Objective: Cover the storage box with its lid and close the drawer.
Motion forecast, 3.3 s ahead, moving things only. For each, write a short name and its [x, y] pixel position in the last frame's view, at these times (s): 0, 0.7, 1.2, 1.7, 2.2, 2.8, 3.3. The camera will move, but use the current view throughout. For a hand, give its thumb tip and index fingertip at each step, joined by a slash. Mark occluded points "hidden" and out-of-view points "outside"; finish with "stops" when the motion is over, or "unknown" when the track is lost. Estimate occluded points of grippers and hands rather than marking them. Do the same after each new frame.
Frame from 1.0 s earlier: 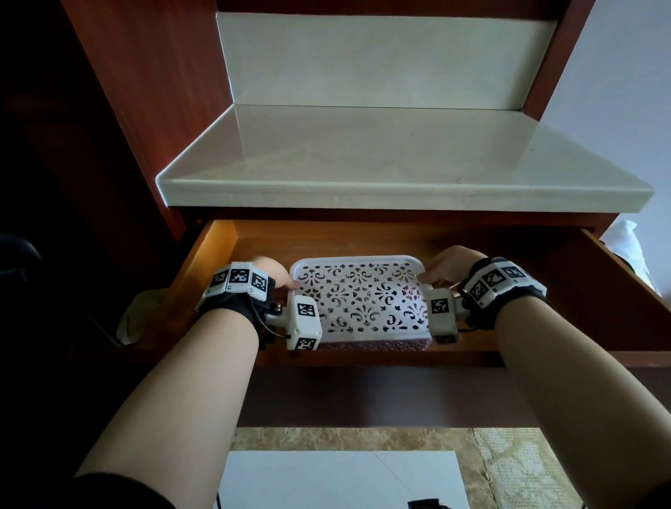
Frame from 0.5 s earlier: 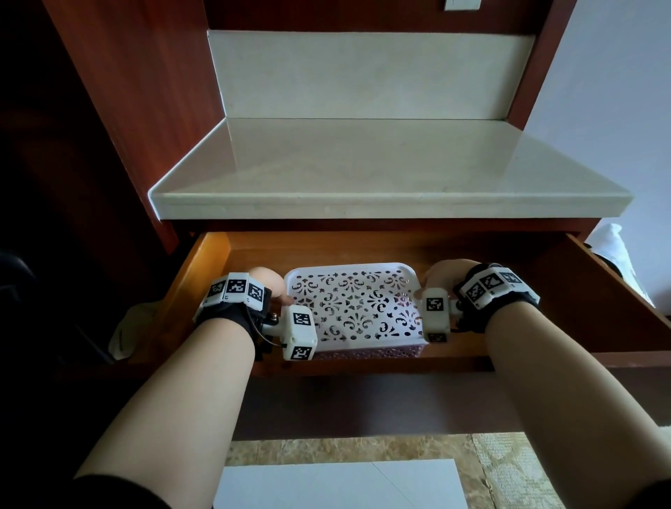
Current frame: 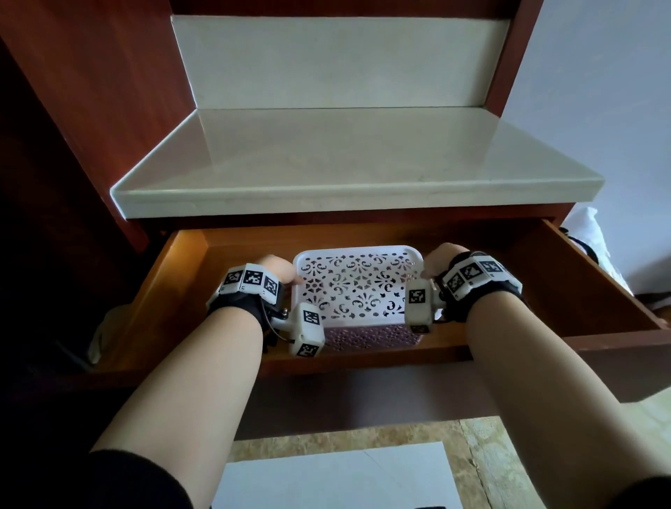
wooden drawer: [372, 357] [372, 357] [372, 357] [399, 354] [401, 344] [380, 286] [370, 256]
left hand: [302, 277]/[283, 277] [335, 228]/[319, 213] [389, 300]/[372, 292] [400, 374]/[377, 356] [370, 362]/[350, 358] [355, 279]/[338, 277] [346, 244]/[334, 191]
right hand: [418, 272]/[423, 275] [376, 240]/[378, 210] [410, 283]/[403, 267] [441, 369]/[434, 343] [455, 352]/[455, 341] [423, 273]/[424, 269] [406, 236]/[408, 219]

